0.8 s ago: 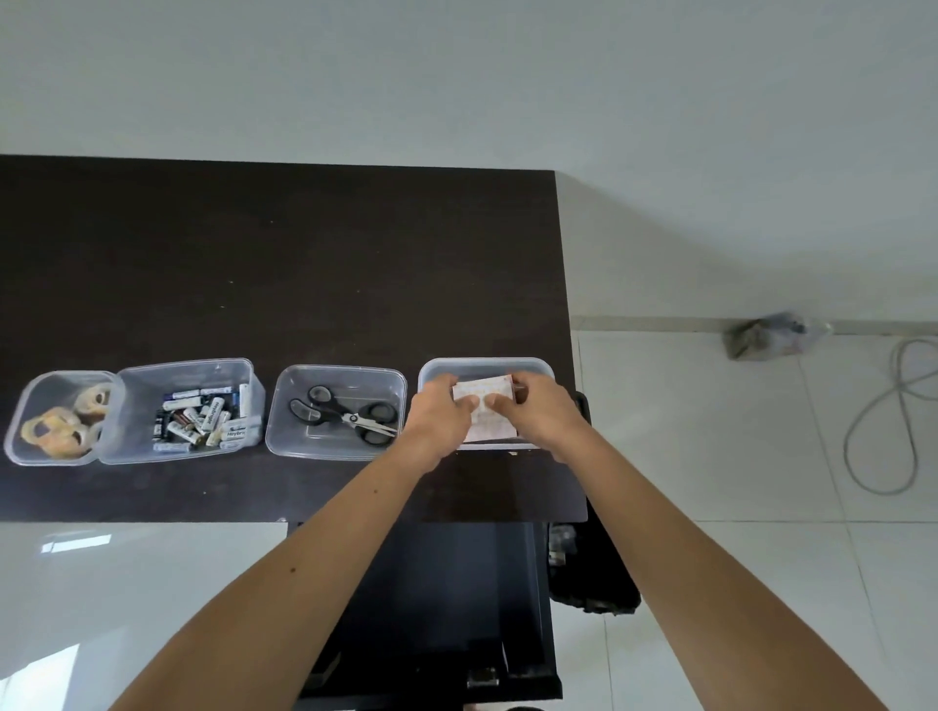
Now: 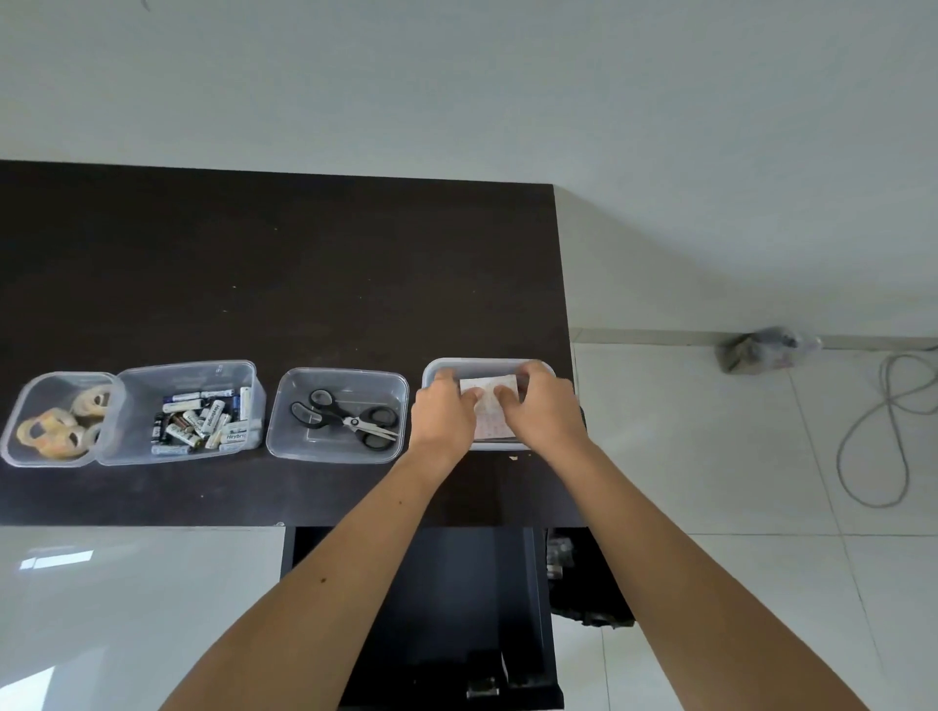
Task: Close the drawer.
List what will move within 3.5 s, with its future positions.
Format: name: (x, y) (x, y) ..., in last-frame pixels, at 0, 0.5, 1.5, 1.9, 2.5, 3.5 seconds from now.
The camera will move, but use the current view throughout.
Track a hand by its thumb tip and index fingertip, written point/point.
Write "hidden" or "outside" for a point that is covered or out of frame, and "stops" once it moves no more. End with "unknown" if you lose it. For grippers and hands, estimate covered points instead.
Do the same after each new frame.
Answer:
black drawer with yellow knob: (440, 623) (440, 623) (412, 618) (413, 570) (413, 529) (409, 538)
left hand: (471, 387)/(459, 384) (433, 461)/(418, 428) outside/(361, 696) (357, 617)/(360, 595) (354, 510)/(344, 491) (370, 516)/(356, 507)
right hand: (503, 384)/(518, 370) (496, 452)/(512, 409) (449, 708)/(456, 692) (447, 607)/(455, 591) (453, 510)/(469, 496) (440, 519)/(466, 511)

